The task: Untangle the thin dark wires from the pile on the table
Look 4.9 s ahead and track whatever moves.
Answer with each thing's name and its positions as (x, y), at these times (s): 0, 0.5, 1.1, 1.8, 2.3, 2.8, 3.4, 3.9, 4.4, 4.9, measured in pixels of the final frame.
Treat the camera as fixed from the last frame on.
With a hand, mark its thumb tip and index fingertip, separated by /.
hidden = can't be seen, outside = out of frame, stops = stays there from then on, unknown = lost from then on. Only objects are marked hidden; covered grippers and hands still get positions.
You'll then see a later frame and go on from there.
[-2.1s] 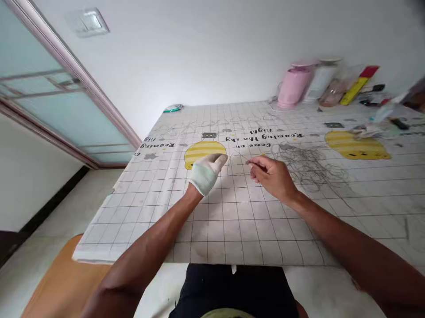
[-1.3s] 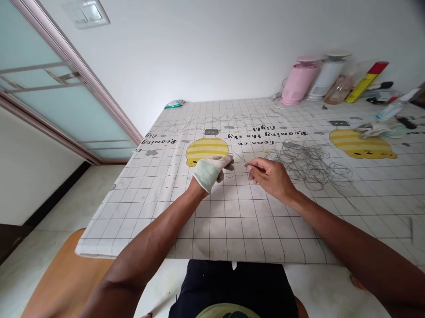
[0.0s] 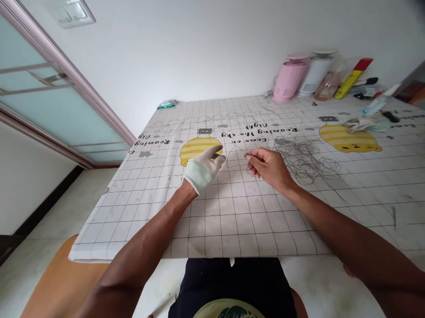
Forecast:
thin dark wire strand: (238, 156) (238, 158) (275, 122) (278, 116) hidden hidden hidden hidden hidden hidden
thin dark wire strand: hidden hidden hidden hidden hidden (278, 138) (288, 129) (270, 137) (271, 143) (268, 144)
left hand: (223, 157)/(225, 151) (228, 172)/(228, 178) (228, 166)/(229, 157) (224, 167)/(225, 159) (221, 164)/(223, 161) (222, 164)/(223, 161) (223, 166)/(224, 163) (223, 168)/(225, 165) (228, 169)/(229, 162) (243, 154)/(242, 151)
right hand: (246, 155)/(245, 159) (244, 157)/(243, 161) (276, 123)/(278, 125) (281, 118)/(285, 118) (265, 148)/(261, 147) (283, 136)/(281, 139) (290, 121)/(294, 120) (269, 132)/(272, 134) (273, 137)/(277, 140) (270, 138)/(273, 142)

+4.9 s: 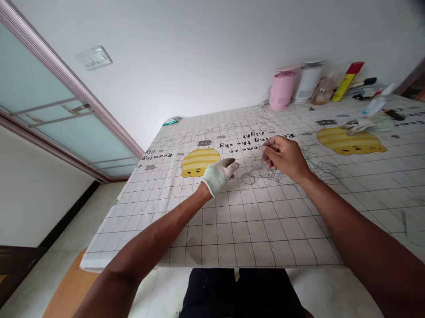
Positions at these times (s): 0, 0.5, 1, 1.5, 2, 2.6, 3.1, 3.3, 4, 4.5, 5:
thin dark wire strand: (260, 152) (246, 161) (243, 161) (242, 159) (232, 162) (237, 156) (240, 157) (240, 157) (246, 156) (255, 147) (254, 154)
left hand: (237, 162)/(237, 159) (242, 154)/(245, 158) (235, 150)/(238, 154) (235, 148)/(240, 153) (224, 143)/(229, 147) (225, 145)/(231, 150) (228, 143)/(233, 153) (219, 140)/(226, 148) (241, 154)/(248, 160) (233, 150)/(239, 156) (241, 154)/(246, 161)
right hand: (260, 147)/(264, 150) (249, 156)/(250, 158) (247, 161)/(249, 169) (246, 158)/(245, 168) (237, 172)/(233, 171) (246, 157)/(244, 167) (248, 162)/(245, 165) (253, 166)/(252, 168) (249, 152)/(246, 158) (285, 127)/(277, 134) (259, 148)/(257, 145)

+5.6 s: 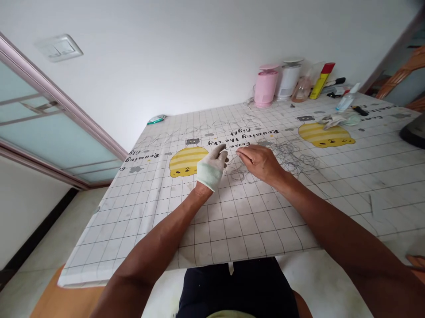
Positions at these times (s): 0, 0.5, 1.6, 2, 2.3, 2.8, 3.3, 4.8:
thin dark wire strand: (232, 153) (237, 157) (232, 155) (230, 153) (230, 152) (229, 154) (233, 156) (227, 166)
left hand: (224, 152)/(228, 146) (237, 162)/(243, 164) (228, 156)/(232, 154) (226, 151)/(230, 153) (223, 152)/(227, 152) (221, 149)/(224, 151) (219, 158)/(223, 159) (225, 162)/(228, 159)
right hand: (240, 153)/(240, 161) (242, 153)/(242, 163) (243, 156)/(233, 157) (241, 156)/(232, 156) (241, 155)/(233, 154) (232, 155)/(235, 163) (234, 151)/(239, 163) (223, 171)/(235, 180)

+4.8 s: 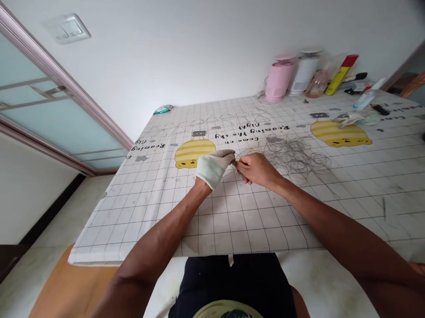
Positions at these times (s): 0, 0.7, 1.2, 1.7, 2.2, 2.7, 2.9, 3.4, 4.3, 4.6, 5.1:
thin dark wire strand: (234, 160) (232, 152) (236, 156) (235, 155) (235, 153) (233, 153) (233, 153) (234, 154) (234, 156) (233, 142) (235, 154)
left hand: (233, 155)/(236, 153) (227, 152)/(231, 150) (228, 165)/(237, 159) (230, 164)/(238, 161) (227, 158)/(234, 157) unknown
right hand: (230, 164)/(242, 175) (238, 155)/(235, 159) (243, 154)/(241, 160) (239, 155)/(240, 164) (240, 152)/(240, 158) (239, 155)/(235, 157) (238, 155)/(234, 157) (236, 156)/(236, 160) (241, 152)/(239, 157) (250, 143)/(248, 147) (240, 153)/(236, 150)

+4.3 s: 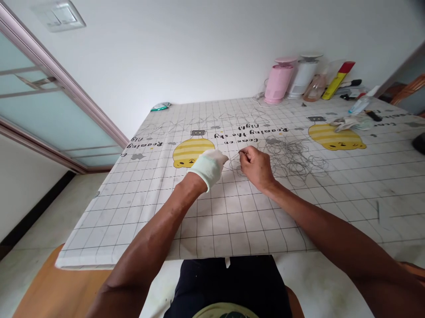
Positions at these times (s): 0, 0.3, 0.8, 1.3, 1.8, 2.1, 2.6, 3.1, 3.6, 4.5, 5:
thin dark wire strand: (234, 156) (234, 142) (236, 154) (232, 152) (233, 156) (234, 161) (244, 153) (239, 161) (239, 161) (236, 158) (239, 157)
right hand: (242, 153)/(239, 157) (251, 144)/(249, 148) (241, 153)/(237, 150) (242, 157)/(234, 155) (241, 158)/(235, 155) (240, 161)/(237, 162) (245, 150)/(245, 151) (240, 154)/(241, 156) (242, 156)/(243, 158) (241, 158)/(240, 160) (244, 156)/(245, 159)

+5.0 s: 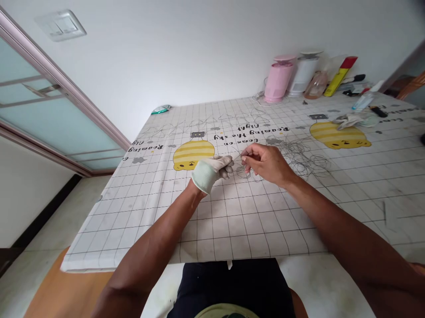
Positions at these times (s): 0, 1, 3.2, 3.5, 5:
left hand: (232, 156)/(231, 164) (218, 152)/(222, 159) (208, 154)/(212, 153) (209, 154)/(214, 158) (223, 153)/(228, 153)
right hand: (242, 158)/(243, 161) (246, 154)/(248, 155) (246, 149)/(243, 151) (237, 157)/(238, 162) (236, 152)/(230, 150)

